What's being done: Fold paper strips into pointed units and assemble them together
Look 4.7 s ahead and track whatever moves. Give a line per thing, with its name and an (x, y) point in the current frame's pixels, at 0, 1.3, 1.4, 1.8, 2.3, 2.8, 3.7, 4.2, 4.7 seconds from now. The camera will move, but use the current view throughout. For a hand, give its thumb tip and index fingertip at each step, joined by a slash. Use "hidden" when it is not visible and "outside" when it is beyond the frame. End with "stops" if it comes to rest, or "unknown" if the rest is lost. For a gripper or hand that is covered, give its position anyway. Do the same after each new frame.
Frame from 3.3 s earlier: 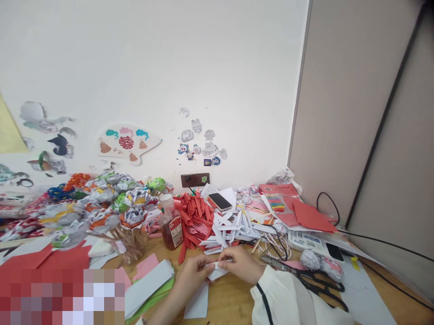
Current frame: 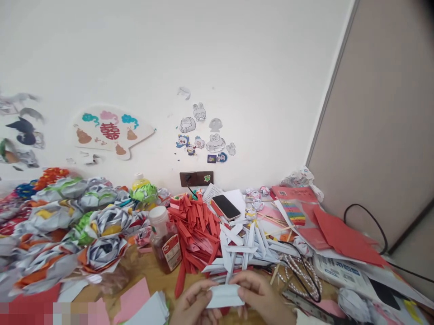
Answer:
left hand: (214, 290)/(219, 288) (229, 297)/(224, 298) (229, 296)/(224, 300) (226, 296)/(224, 305) (225, 293)/(223, 303) (227, 301)/(223, 295) (219, 300)/(212, 287) (215, 289)/(211, 291) (208, 288)/(211, 292)
right hand: (237, 292)/(230, 289) (232, 295)/(229, 296) (230, 297)/(229, 296) (234, 294)/(233, 299) (231, 298)/(231, 296) (231, 301)/(226, 295) (231, 298)/(235, 297) (232, 291)/(239, 305) (229, 297)/(230, 318)

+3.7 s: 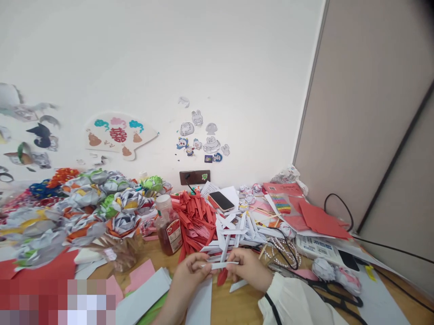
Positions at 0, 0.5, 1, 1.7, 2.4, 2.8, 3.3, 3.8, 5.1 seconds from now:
white folded paper unit: (220, 265) (219, 260) (214, 261) (242, 226) hidden hidden hidden hidden hidden
white rectangular paper strip: (201, 302) (201, 302) (201, 302) (204, 285) (208, 285) (205, 290) (207, 279) (204, 283) (212, 278)
left hand: (214, 265)/(208, 259) (211, 256)/(208, 262) (205, 255)/(207, 262) (206, 283)/(204, 277) (205, 280)/(205, 291) (199, 269)/(201, 288) (207, 257)/(195, 277) (206, 262)/(200, 256) (221, 276)/(216, 277)
right hand: (224, 266)/(228, 268) (225, 260)/(231, 273) (223, 264)/(223, 283) (240, 232)/(237, 221) (226, 256)/(224, 261) (226, 256)/(224, 262) (213, 261)/(215, 263) (211, 261)/(218, 267) (217, 255)/(215, 247)

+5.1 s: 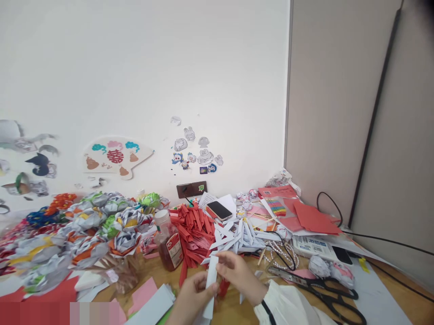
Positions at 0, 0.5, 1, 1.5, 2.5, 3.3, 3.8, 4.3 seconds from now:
white rectangular paper strip: (211, 285) (217, 291) (217, 292) (218, 289) (223, 273) (219, 275) (220, 293) (221, 297)
left hand: (221, 285)/(218, 288) (225, 285)/(226, 290) stops
right hand: (217, 265)/(215, 258) (214, 268)/(217, 268) (215, 268)/(216, 271) (218, 264)/(217, 269) (218, 265)/(217, 266) (220, 269)/(222, 280) (219, 269)/(215, 270) (217, 276)/(212, 278)

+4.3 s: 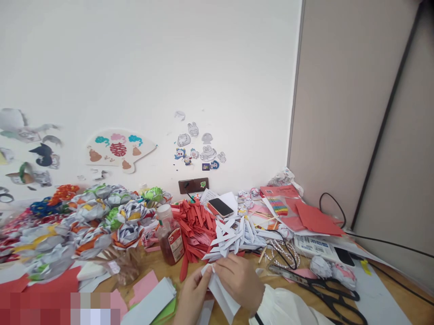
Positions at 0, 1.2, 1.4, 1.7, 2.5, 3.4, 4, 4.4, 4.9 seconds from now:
white rectangular paper strip: (221, 292) (218, 298) (218, 299) (220, 300) (218, 266) (216, 250) (213, 253) (215, 263) (218, 282)
left hand: (214, 267)/(214, 279) (213, 266)/(215, 275) (214, 267)/(215, 275) (215, 267)/(218, 273) (214, 267)/(211, 276) (217, 269)/(213, 273) (218, 270)/(214, 278) (218, 270)/(216, 277) (213, 266)/(213, 268)
right hand: (218, 271)/(213, 273) (216, 269)/(218, 278) (216, 268)/(218, 277) (218, 271)/(218, 277) (220, 264)/(217, 268) (219, 269)/(220, 272) (222, 268)/(219, 259) (223, 266)/(218, 245) (220, 268)/(214, 264)

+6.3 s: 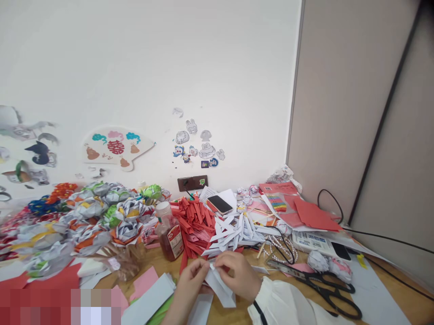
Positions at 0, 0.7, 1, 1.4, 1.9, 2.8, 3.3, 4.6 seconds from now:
white rectangular paper strip: (220, 285) (221, 293) (221, 292) (224, 285) (224, 284) (227, 289) (216, 268) (213, 250)
left hand: (211, 261)/(211, 272) (215, 265)/(212, 277) (215, 264)/(212, 277) (217, 267)/(215, 279) (219, 270)/(215, 279) (214, 273)/(215, 286) (212, 266)/(210, 274) (214, 261)/(212, 272)

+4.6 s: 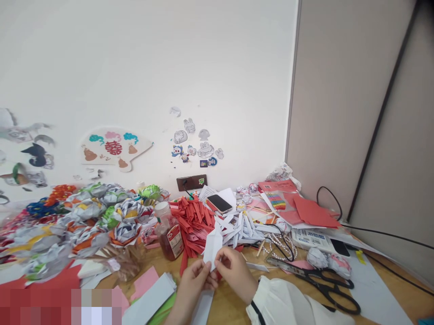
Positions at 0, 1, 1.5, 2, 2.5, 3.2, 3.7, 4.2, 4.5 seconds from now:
white rectangular paper strip: (212, 249) (210, 252) (214, 258) (218, 265) (214, 259) (212, 268) (215, 269) (214, 271) (216, 277)
left hand: (214, 261)/(212, 271) (217, 267)/(213, 276) (215, 267)/(210, 277) (216, 271)/(211, 281) (205, 259)/(207, 253) (205, 257)/(207, 264) (212, 265)/(211, 268) (212, 266)/(210, 270) (216, 271)/(214, 274)
right hand: (218, 262)/(215, 265) (217, 267)/(212, 263) (223, 254)/(218, 248) (224, 251)/(221, 248) (225, 249)/(221, 247) (223, 255)/(219, 257) (223, 260)/(216, 259) (219, 262)/(218, 263) (216, 271)/(214, 273)

